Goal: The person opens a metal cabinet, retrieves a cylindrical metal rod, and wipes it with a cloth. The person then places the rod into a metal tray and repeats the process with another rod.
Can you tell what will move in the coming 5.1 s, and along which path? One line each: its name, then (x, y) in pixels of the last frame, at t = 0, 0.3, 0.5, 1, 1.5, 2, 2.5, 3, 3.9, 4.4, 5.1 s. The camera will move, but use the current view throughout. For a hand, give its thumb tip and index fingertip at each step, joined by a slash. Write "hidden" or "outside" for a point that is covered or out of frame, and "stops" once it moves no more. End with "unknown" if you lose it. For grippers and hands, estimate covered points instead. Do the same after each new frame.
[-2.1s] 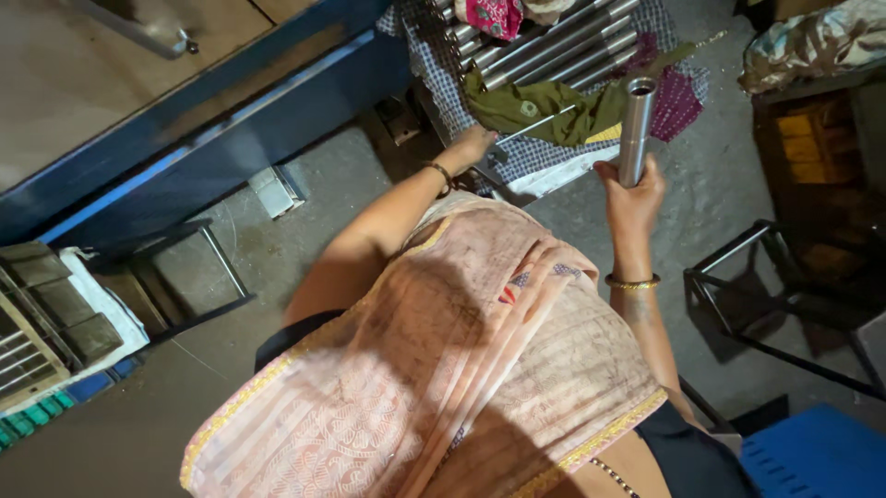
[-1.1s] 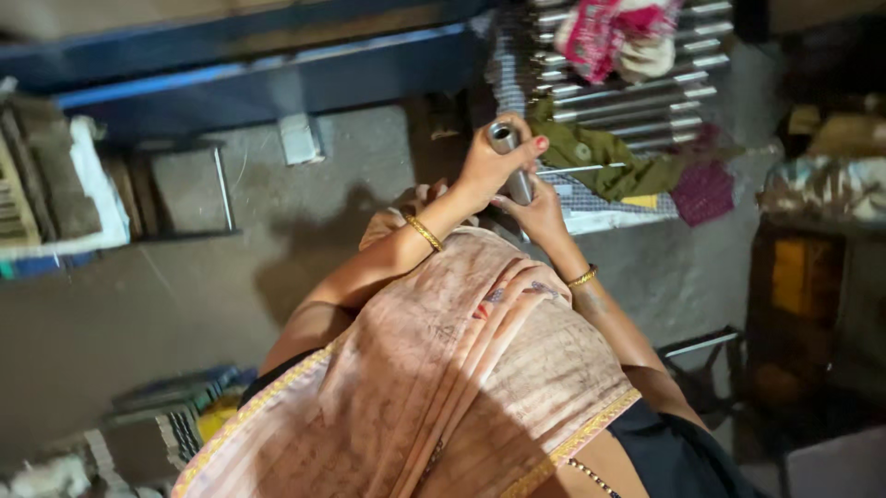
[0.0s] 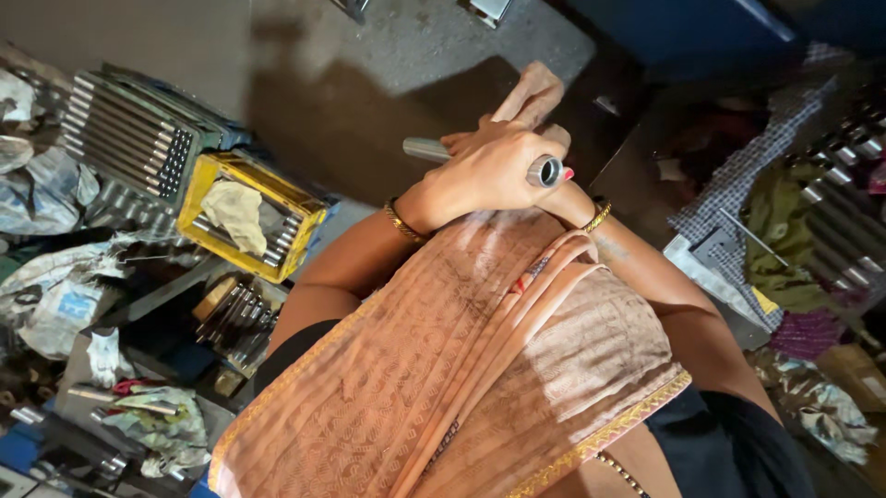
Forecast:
hollow steel rod: (543, 169) (493, 164) (465, 150) (425, 105) (464, 103) (442, 131) (455, 123) (425, 72) outside outside outside
left hand: (558, 180)/(544, 174) (535, 179)/(519, 170) (523, 164)/(496, 158) (424, 82)/(418, 91) (406, 15)/(410, 35) (488, 49)/(490, 68) (496, 61)/(502, 79) outside outside outside outside
right hand: (485, 168)/(488, 157) (475, 163)/(479, 154) (473, 154)/(477, 143) (489, 145)/(496, 110) (483, 143)/(507, 103) (434, 167)/(441, 129) (445, 144)/(453, 101) (539, 147)/(538, 92) (516, 31)/(518, 13) outside outside

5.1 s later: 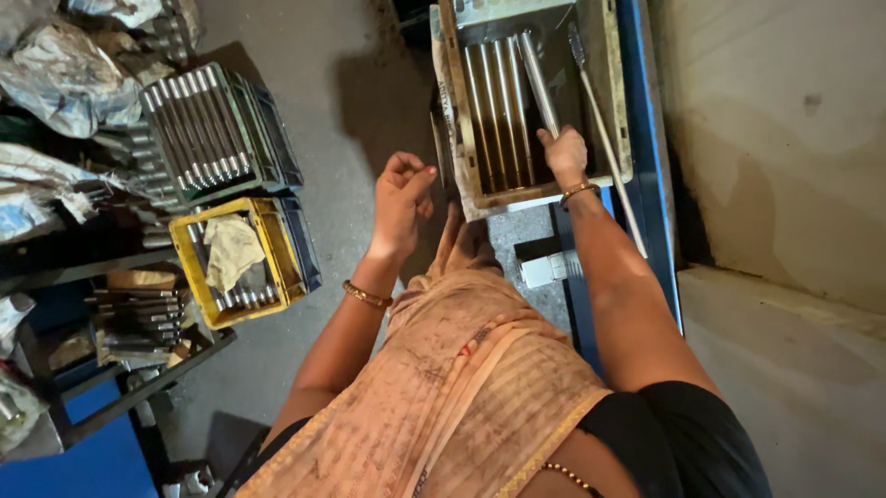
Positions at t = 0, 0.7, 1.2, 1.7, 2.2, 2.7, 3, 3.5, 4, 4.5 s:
hollow steel rod: (539, 87) (534, 95) (535, 107) (535, 107) hidden hidden hidden hidden hidden hidden
left hand: (430, 169)/(417, 169) (488, 189)/(476, 185) (532, 183)/(525, 179) (551, 205)/(547, 198) (598, 405)/(632, 381) (662, 443)/(707, 421) outside outside outside outside
right hand: (534, 124)/(558, 134) (543, 151)/(558, 124) (533, 208)/(541, 180) (575, 208)/(578, 197) (673, 391)/(646, 321) (630, 479)/(710, 461) outside/(704, 495) outside outside outside

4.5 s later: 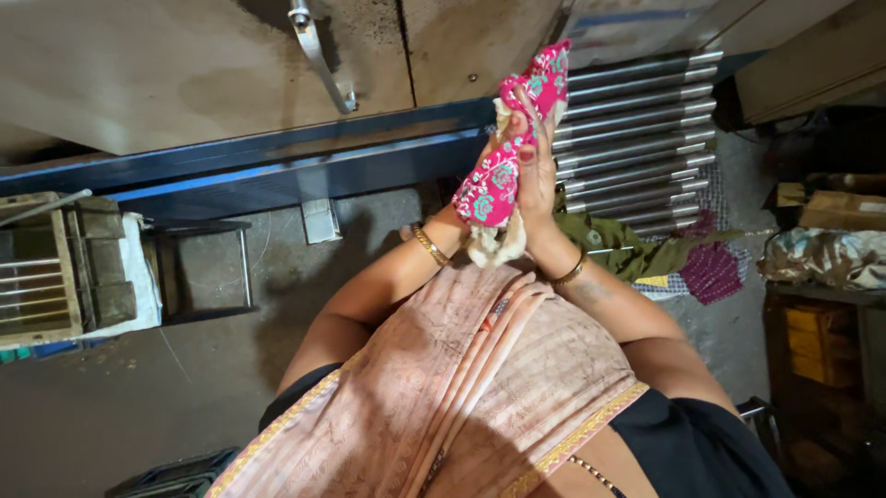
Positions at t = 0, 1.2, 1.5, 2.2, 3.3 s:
pink floral and white cloth: (509, 159) (534, 125) (592, 105) (521, 139) (610, 144)
left hand: (519, 122)/(547, 105) (517, 118)/(554, 107) (516, 117)/(566, 106) (558, 148)/(530, 94) outside
right hand: (530, 153)/(523, 112) (529, 98)/(531, 84) (604, 62)/(599, 50) (593, 113)/(536, 139) (500, 96)/(503, 60)

